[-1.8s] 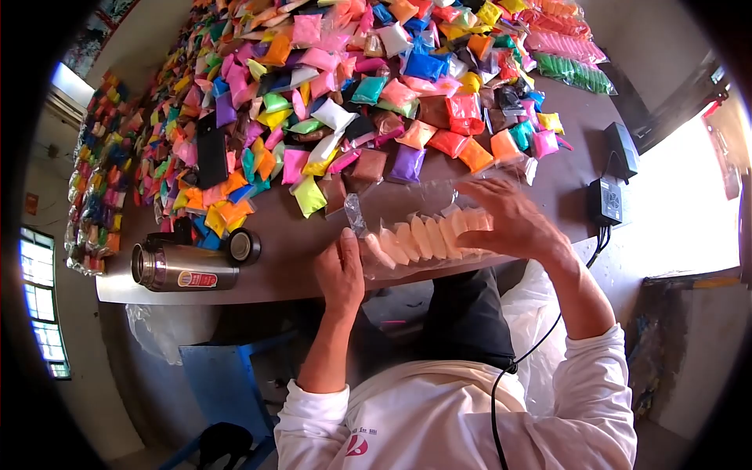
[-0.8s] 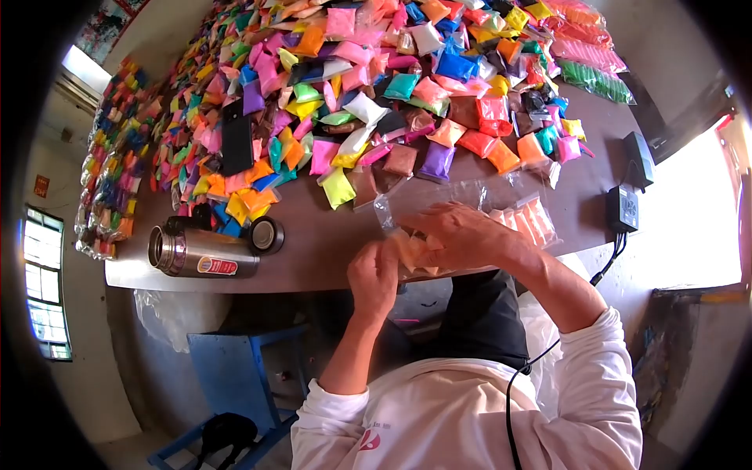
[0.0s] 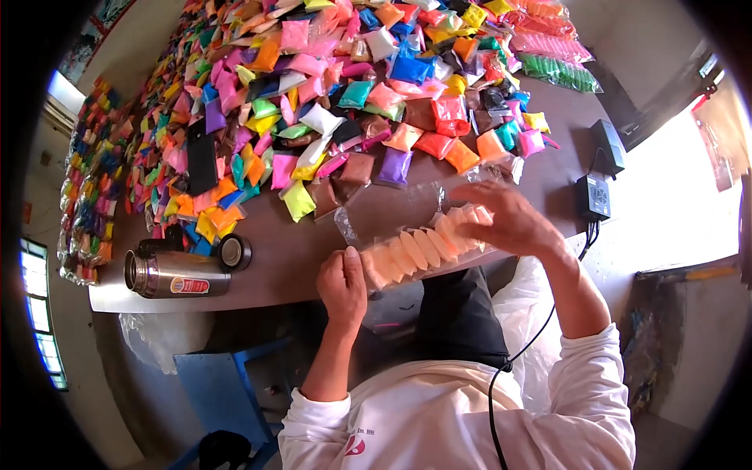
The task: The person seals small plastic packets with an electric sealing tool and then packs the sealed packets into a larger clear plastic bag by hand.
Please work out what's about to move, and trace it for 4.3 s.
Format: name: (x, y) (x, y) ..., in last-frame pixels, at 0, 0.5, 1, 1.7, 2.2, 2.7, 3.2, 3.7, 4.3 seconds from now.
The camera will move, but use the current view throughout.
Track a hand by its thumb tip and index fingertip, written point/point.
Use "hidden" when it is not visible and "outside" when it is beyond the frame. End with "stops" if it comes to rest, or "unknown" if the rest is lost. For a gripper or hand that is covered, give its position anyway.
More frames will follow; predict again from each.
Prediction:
clear plastic bag of peach packets: (423, 241) (428, 244) (431, 239) (431, 240) (442, 241) (441, 242) (439, 244) (437, 245) (431, 248)
right hand: (463, 224)/(457, 195) (428, 249)/(428, 221) (402, 260)/(394, 233) (400, 253)/(396, 240) (504, 219)/(497, 181) (500, 215)/(495, 205) (489, 228)/(480, 201) (486, 225)/(483, 216) (461, 226)/(457, 223)

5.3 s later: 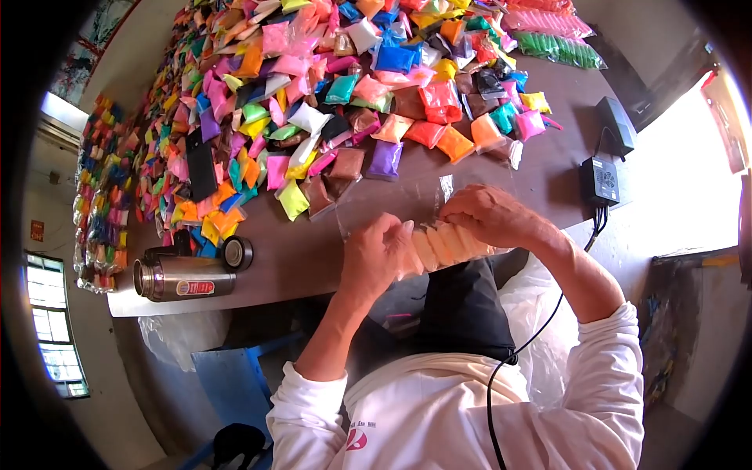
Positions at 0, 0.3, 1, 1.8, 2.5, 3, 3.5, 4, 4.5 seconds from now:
left hand: (410, 224)/(397, 231) (405, 220)/(393, 233) (422, 226)/(404, 235) (421, 226)/(401, 238) (417, 224)/(401, 239) (417, 223)/(401, 238) (416, 221)/(401, 237) (399, 214)/(388, 220) (442, 230)/(429, 235)
right hand: (452, 216)/(443, 216) (439, 227)/(435, 223) (487, 183)/(478, 171) (505, 209)/(502, 201) (474, 210)/(472, 207) (465, 215)/(463, 211) (456, 244)/(447, 215) (447, 248)/(448, 223) (460, 245)/(456, 216)

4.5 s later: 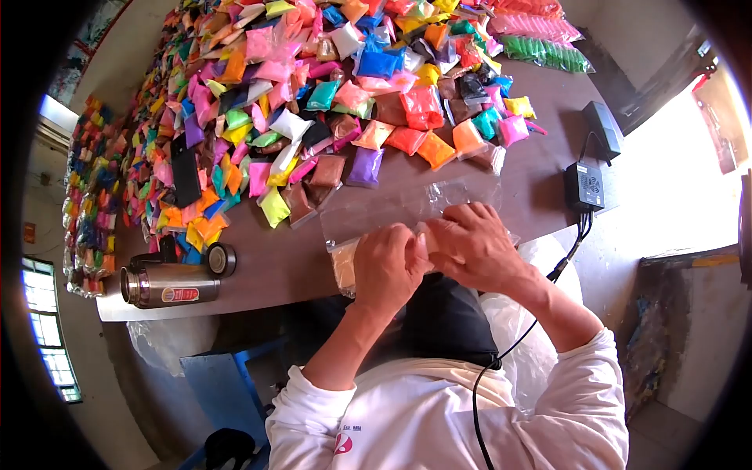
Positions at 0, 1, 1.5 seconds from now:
right hand: (439, 253)/(435, 224) (436, 206)/(433, 185) (425, 217)/(429, 217)

